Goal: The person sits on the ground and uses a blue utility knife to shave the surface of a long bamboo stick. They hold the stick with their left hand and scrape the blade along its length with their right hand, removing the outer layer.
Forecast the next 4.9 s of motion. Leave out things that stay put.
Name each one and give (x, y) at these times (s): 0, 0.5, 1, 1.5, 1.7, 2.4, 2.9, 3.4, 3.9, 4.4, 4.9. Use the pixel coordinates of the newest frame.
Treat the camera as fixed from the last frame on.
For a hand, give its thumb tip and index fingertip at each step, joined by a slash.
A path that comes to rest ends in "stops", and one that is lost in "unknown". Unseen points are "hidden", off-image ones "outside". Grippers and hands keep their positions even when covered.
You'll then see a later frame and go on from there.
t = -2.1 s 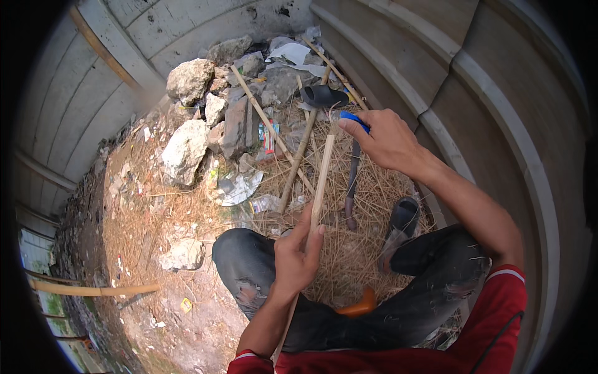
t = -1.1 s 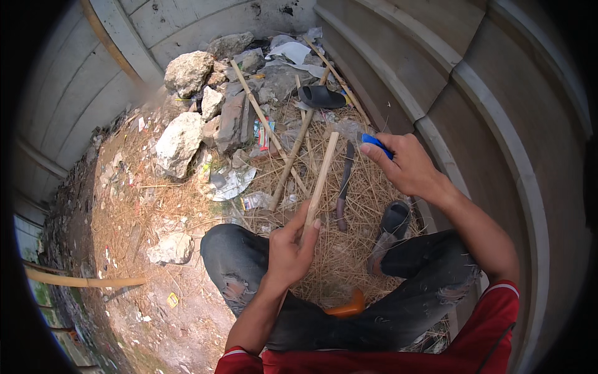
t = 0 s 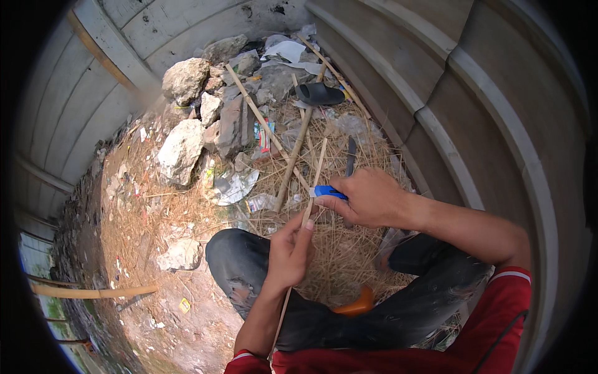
blue utility knife: (330, 193) (329, 197) (330, 189) (364, 122) (355, 142) (361, 125) (340, 153) (328, 173) (318, 196) (345, 153) (318, 192)
left hand: (312, 224)/(318, 209) (301, 220)/(317, 207) (303, 222)/(321, 215) (305, 226)/(325, 221) (294, 223)/(318, 217) (307, 228)/(328, 222) (298, 224)/(317, 212) (288, 216)/(308, 200) (287, 212)/(300, 196) (295, 217)/(309, 197) (290, 212)/(298, 195)
right hand: (330, 176)/(348, 173) (321, 208)/(343, 200) (319, 197)/(337, 199) (347, 132)/(366, 146) (341, 146)/(359, 157) (344, 130)/(360, 145) (328, 174)/(349, 172) (319, 187)/(337, 180) (312, 207)/(326, 195) (331, 161)/(348, 164) (311, 204)/(327, 190)

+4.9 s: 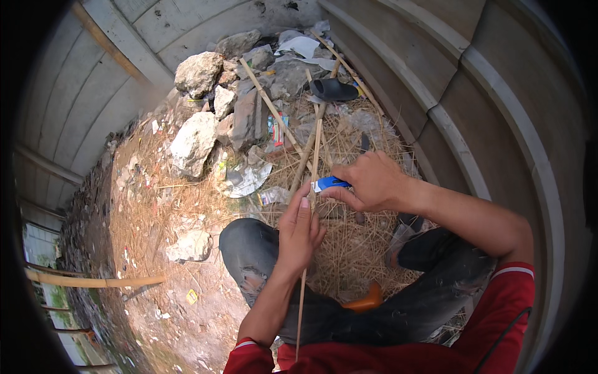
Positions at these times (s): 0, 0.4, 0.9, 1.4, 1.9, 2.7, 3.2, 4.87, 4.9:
long thin bamboo strip: (310, 227) (317, 229) (314, 228) (337, 237) (308, 222) (314, 235) (322, 234) (326, 241) (323, 237)
blue utility knife: (335, 183) (379, 125) (337, 176) (420, 77) (329, 188) (336, 188) (372, 108) (389, 115) (388, 120)
left hand: (306, 202)/(315, 186) (312, 205)/(325, 186) (306, 198)/(319, 181) (343, 223)/(346, 194) (313, 209)/(314, 182) (327, 219)/(316, 192) (328, 228)/(329, 194) (336, 239)/(329, 206) (334, 240)/(326, 207)
right hand: (328, 195)/(343, 182) (366, 129)/(380, 140) (333, 178)/(345, 171) (391, 88)/(404, 106) (321, 198)/(342, 190) (333, 200)/(349, 195) (368, 114)/(380, 132) (381, 112)/(397, 129) (378, 121)/(396, 136)

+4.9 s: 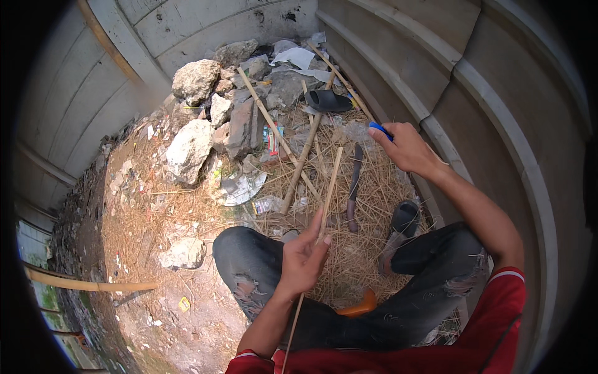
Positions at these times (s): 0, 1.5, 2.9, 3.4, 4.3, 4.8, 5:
blue utility knife: (380, 130) (342, 167) (351, 165) (333, 200) (367, 127) (341, 175) (329, 206)
left hand: (329, 245)/(321, 214) (316, 226)/(317, 200) (319, 230)/(326, 207) (311, 226)/(315, 203) (316, 224)/(315, 196) (318, 228)/(316, 205) (315, 228)/(316, 203)
right hand: (372, 131)/(388, 145) (331, 180)/(349, 179) (326, 188)/(338, 187) (324, 214)/(347, 209) (353, 135)/(367, 142) (332, 189)/(348, 187) (327, 204)/(343, 195)

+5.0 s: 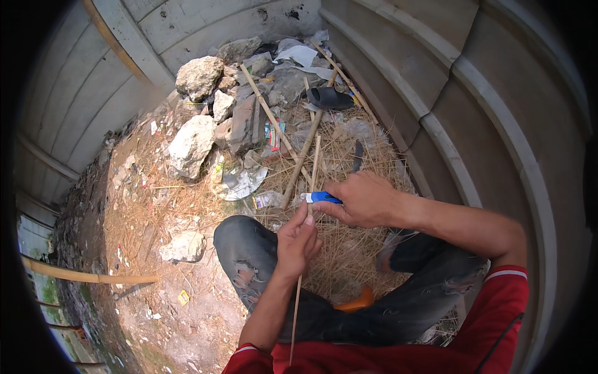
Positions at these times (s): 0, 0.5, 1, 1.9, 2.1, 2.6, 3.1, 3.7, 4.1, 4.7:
long thin bamboo strip: (306, 235) (308, 234) (304, 228) (306, 234) (308, 235) (300, 230) (300, 229) (299, 228) (317, 234) (289, 230)
blue utility knife: (325, 197) (330, 182) (331, 192) (330, 173) (329, 186) (346, 151) (322, 180) (317, 202) (373, 101) (309, 201)
left hand: (312, 218)/(313, 195) (311, 218)/(314, 195) (302, 215)/(312, 195) (303, 215)/(316, 197) (305, 215)/(318, 199) (292, 212)/(306, 192) (294, 209)/(309, 189) (292, 211)/(302, 190) (311, 228)/(321, 204) (281, 212)/(295, 190)
right hand: (323, 195)/(340, 187) (322, 191)/(344, 182) (325, 201)/(339, 192) (321, 184)/(339, 175) (322, 197)/(342, 184) (332, 161)/(350, 161) (317, 182)/(334, 176) (312, 213)/(327, 203) (362, 105)/(377, 120) (304, 210)/(321, 201)

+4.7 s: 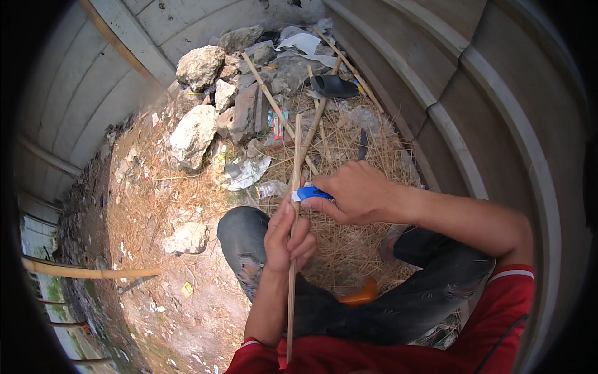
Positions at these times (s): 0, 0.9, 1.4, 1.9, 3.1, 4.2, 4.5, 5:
long thin bamboo strip: (293, 224) (301, 227) (304, 224) (308, 224) (311, 226) (314, 225) (305, 226) (308, 225)
blue utility knife: (314, 194) (322, 184) (379, 107) (358, 136) (335, 182) (377, 113) (330, 193) (351, 123)
left hand: (286, 206)/(300, 182) (295, 204)/(309, 185) (298, 206)/(316, 183) (307, 210)/(316, 184) (311, 217)/(315, 191) (318, 218)/(315, 189) (310, 211)/(305, 186) (313, 220)/(310, 194)
right hand: (310, 204)/(327, 194) (316, 193)/(333, 186) (366, 111)/(380, 122) (339, 150)/(352, 149) (328, 187)/(350, 178) (367, 116)/(374, 125) (328, 202)/(344, 193) (345, 127)/(360, 134)

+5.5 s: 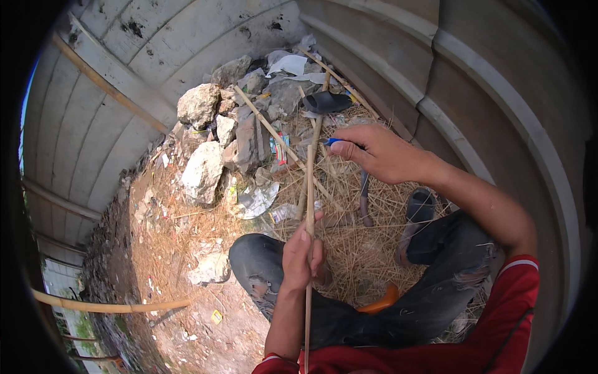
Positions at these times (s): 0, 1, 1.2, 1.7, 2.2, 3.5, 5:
blue utility knife: (340, 142) hidden hidden hidden (316, 201) (322, 195) (331, 170)
left hand: (303, 230)/(319, 214) (302, 228)/(315, 207) (291, 229)/(306, 207) (296, 227)/(307, 204) (292, 227)/(306, 204) (293, 225)/(308, 203) (299, 222)/(311, 200)
right hand: (335, 150)/(343, 151) (317, 167)/(331, 172) (307, 187)/(321, 192) (308, 176)/(324, 183) (306, 194)/(316, 205) (306, 203)/(323, 202) (312, 195)/(338, 189)

